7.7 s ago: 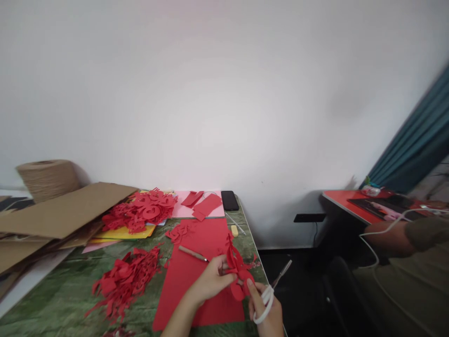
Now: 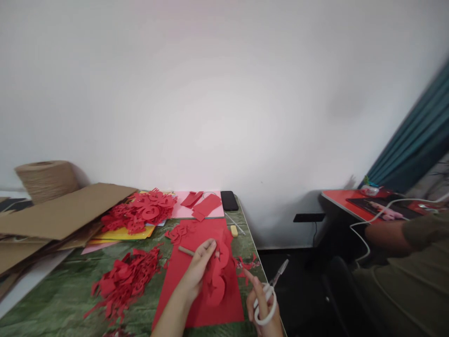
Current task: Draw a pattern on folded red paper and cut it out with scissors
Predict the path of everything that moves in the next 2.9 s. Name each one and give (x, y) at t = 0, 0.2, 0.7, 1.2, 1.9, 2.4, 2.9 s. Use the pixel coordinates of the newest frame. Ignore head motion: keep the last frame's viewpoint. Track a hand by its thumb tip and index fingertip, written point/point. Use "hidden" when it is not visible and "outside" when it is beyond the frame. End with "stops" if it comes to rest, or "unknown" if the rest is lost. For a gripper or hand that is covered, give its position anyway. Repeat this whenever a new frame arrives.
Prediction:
white-handled scissors: (271, 288) (258, 288) (274, 290) (269, 290) (267, 288) (265, 286) (262, 284)
red paper cutout with star pattern: (219, 268) (226, 271) (236, 273) (228, 265) (204, 236) (171, 220) (143, 206)
slim pen: (189, 253) (189, 253) (189, 253) (189, 253) (189, 253) (189, 253) (199, 255)
left hand: (216, 243)/(217, 248) (219, 249)/(218, 251) (218, 242)/(217, 249) (215, 242)/(215, 246) (197, 214)/(196, 218) unknown
right hand: (253, 280)/(241, 283) (243, 286)/(235, 292) (254, 286)/(252, 295) (249, 282)/(239, 282) (248, 279)/(238, 282) unknown

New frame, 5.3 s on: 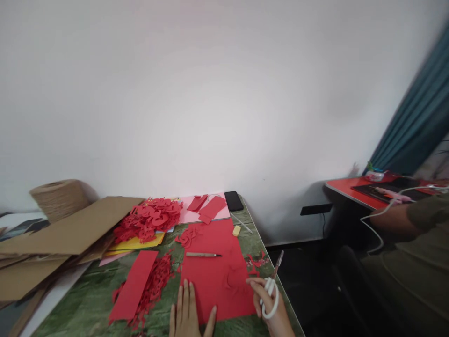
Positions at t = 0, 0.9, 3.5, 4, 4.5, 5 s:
white-handled scissors: (272, 282) (272, 284) (258, 276) (239, 226) (235, 227) (235, 227)
large red paper sheet: (214, 270) (220, 283) hidden (167, 261) (160, 268) (160, 266)
left hand: (207, 308)/(192, 284) (200, 306)/(196, 301) unknown
right hand: (251, 280)/(248, 286) (251, 281)/(247, 287) (252, 282)/(257, 292) (240, 230)/(242, 226) (248, 247)/(255, 232) (211, 270)/(221, 251)

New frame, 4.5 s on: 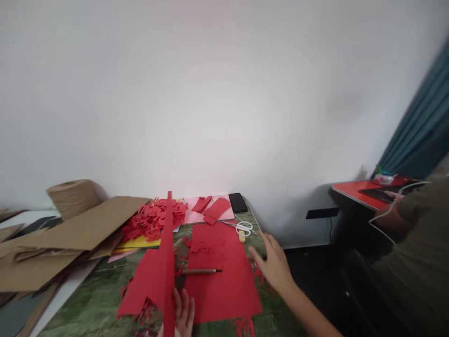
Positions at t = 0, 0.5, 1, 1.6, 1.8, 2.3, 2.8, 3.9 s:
large red paper sheet: (166, 262) (166, 260) (174, 261) (174, 258) (177, 257) (179, 257) (178, 257) (185, 254)
left hand: (172, 310)/(167, 295) (179, 308)/(176, 297) (182, 310)/(178, 296) (182, 311)/(179, 297) (183, 308)/(180, 296) (184, 310)/(180, 295) (184, 310)/(181, 298) (186, 315)/(184, 298)
right hand: (251, 246)/(258, 232) (214, 268)/(224, 250) (254, 277)/(247, 261) (258, 277)/(251, 269) (258, 283)/(254, 272) (262, 278)/(258, 284) (262, 280)/(261, 287) outside

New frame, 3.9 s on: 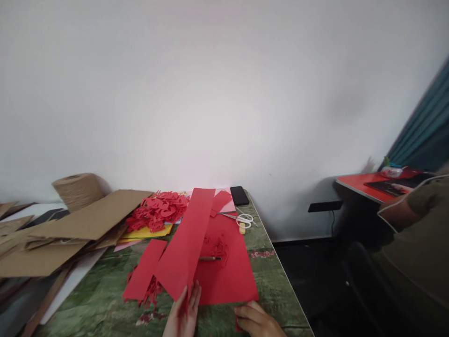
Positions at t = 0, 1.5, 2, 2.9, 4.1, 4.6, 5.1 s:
large red paper sheet: (187, 245) (188, 247) (189, 246) (187, 251) (197, 245) (236, 279) (244, 286)
curly red paper scrap: (240, 320) (240, 308) (239, 290) (238, 261) hidden hidden hidden
left hand: (189, 302)/(186, 286) (192, 298)/(188, 284) (188, 296)/(187, 281) (189, 299)/(188, 285) (190, 297)/(187, 288) (214, 300)/(211, 287) (233, 270)/(225, 258)
right hand: (238, 329)/(233, 333) (242, 308)/(239, 316) (242, 313)/(237, 315) (239, 263)/(231, 256) (232, 297)/(216, 273) (274, 265)/(268, 244) (249, 277)/(245, 253)

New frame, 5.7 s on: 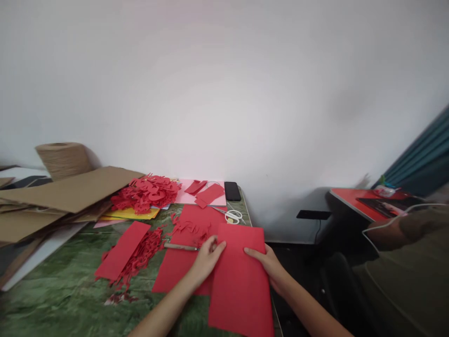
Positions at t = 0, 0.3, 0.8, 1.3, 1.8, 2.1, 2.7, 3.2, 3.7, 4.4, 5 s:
large red paper sheet: (240, 279) (242, 283) (242, 288) (239, 287) (238, 287) (238, 286) (235, 286) (232, 288) (230, 288) (230, 281) (230, 271)
left hand: (227, 244)/(224, 243) (227, 245)/(224, 241) (224, 244)/(219, 237) (223, 244)/(219, 236) (220, 238)/(224, 242) (220, 238)/(222, 247) (218, 237)/(221, 244) (219, 238)/(221, 247) (219, 237)/(220, 247) (217, 236)/(216, 242) (216, 235)/(214, 239)
right hand: (246, 249)/(244, 242) (246, 257)/(243, 251) (245, 257)/(243, 249) (249, 248)/(245, 246) (250, 249)/(245, 245) (249, 250)/(244, 248) (251, 246)/(244, 244) (254, 244)/(249, 244) (256, 243)/(252, 242) (252, 244)/(245, 246) (252, 246)/(244, 246)

